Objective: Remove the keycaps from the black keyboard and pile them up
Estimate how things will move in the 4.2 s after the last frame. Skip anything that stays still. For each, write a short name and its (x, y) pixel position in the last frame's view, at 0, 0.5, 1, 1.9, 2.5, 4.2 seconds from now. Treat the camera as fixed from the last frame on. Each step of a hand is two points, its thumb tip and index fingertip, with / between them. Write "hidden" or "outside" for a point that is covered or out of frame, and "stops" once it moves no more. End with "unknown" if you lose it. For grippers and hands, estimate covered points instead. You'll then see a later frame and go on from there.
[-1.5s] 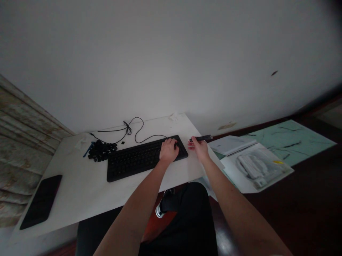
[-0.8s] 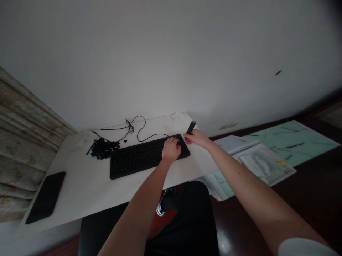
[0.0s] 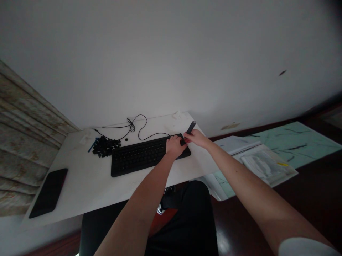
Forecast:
black keycap puller brush tool: (190, 129) (190, 130) (188, 132) (205, 129) (206, 141) (209, 140)
left hand: (186, 145)/(182, 142) (186, 146)/(182, 141) (186, 146)/(182, 141) (184, 144)/(182, 142) (168, 134)/(169, 133) (110, 166)/(114, 162)
right hand: (181, 136)/(184, 139) (181, 137)/(184, 139) (182, 138)/(183, 141) (193, 129)/(193, 133) (197, 138)/(194, 143) (198, 138)/(199, 142)

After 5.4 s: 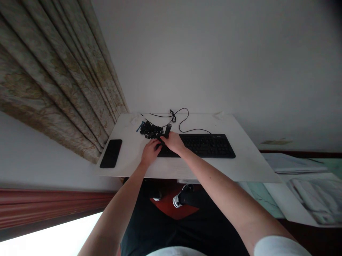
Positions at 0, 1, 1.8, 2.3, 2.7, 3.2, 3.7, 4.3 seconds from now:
black keycap puller brush tool: (167, 132) (164, 132) (163, 132) (165, 134) (161, 135) (161, 135) (183, 121) (199, 148)
left hand: (160, 146)/(162, 144) (159, 146)/(161, 144) (157, 144)/(160, 144) (161, 147)/(163, 144) (161, 147)/(163, 144) (162, 146)/(163, 143) (157, 144)/(159, 141) (152, 140)/(152, 142)
right hand: (161, 138)/(163, 140) (159, 139)/(161, 142) (158, 138)/(161, 140) (160, 140)/(161, 143) (157, 140)/(160, 142) (158, 139)/(160, 141) (174, 125)/(174, 129) (194, 145)/(194, 142)

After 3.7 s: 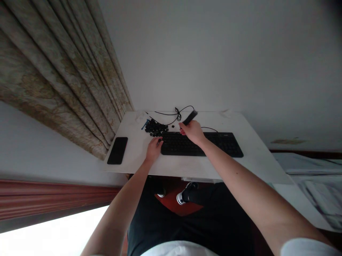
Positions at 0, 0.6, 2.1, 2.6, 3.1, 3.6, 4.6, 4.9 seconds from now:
black keycap puller brush tool: (189, 119) (205, 147) (189, 131) (176, 127) (174, 129) (172, 128) (172, 130) (172, 131)
left hand: (162, 142)/(164, 139) (157, 138)/(156, 140) (166, 145)/(169, 142) (167, 146)/(169, 139) (166, 145)/(169, 140) (167, 145)/(170, 142) stops
right hand: (179, 123)/(179, 128) (199, 143)/(199, 140) (179, 133)/(180, 138) (168, 134)/(172, 139) (167, 136)/(170, 140) (167, 135)/(170, 139) (167, 137)/(170, 141) (168, 137)/(171, 142)

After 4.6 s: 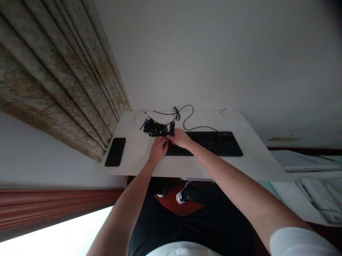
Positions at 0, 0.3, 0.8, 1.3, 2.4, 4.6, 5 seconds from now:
black keycap puller brush tool: (172, 129) (172, 131) (173, 121) (175, 128) (173, 130) hidden (173, 129)
right hand: (167, 137)/(170, 141) (168, 137)/(171, 142) (168, 129)/(171, 134) (169, 136)/(171, 140) (168, 137)/(169, 141) unknown

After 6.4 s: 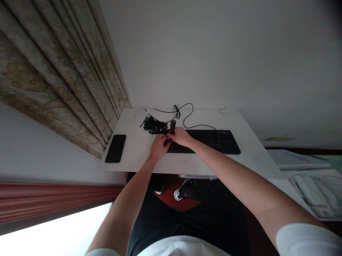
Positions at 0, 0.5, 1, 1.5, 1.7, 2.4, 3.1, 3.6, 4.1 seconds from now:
black keycap puller brush tool: (172, 128) (171, 130) (170, 126) (198, 126) (215, 141) (212, 144) (214, 143) (214, 139) (185, 125)
black keycap: hidden hidden hidden (161, 137) (162, 137) (156, 127) hidden hidden hidden
left hand: (169, 143)/(170, 141) (169, 143)/(170, 140) (170, 142)/(171, 140) (165, 138)/(165, 134) (165, 138)/(164, 134) (158, 128)/(157, 126) (172, 142)/(175, 138) (173, 142)/(175, 141) (174, 143)/(174, 138)
right hand: (167, 135)/(169, 139) (167, 136)/(169, 139) (164, 131)/(168, 134) (187, 127)/(186, 130) (204, 136)/(203, 136) (205, 140)/(204, 138) (207, 139)/(205, 138) (203, 134)/(200, 136) (176, 130)/(179, 135)

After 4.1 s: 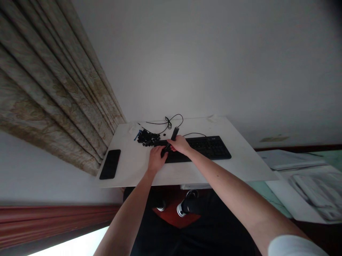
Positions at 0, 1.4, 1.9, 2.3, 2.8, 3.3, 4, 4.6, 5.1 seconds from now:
black keycap puller brush tool: (174, 135) (169, 138) (168, 139) (169, 138) (168, 140) (167, 122) (173, 138) (168, 140) (166, 139)
right hand: (166, 141)/(169, 145) (164, 146)/(166, 149) (163, 146)/(165, 151) (163, 146)/(164, 150) (163, 146)/(164, 150) (162, 132)/(165, 136) (166, 144)/(168, 149) (163, 146)/(166, 151) (161, 143)/(164, 147)

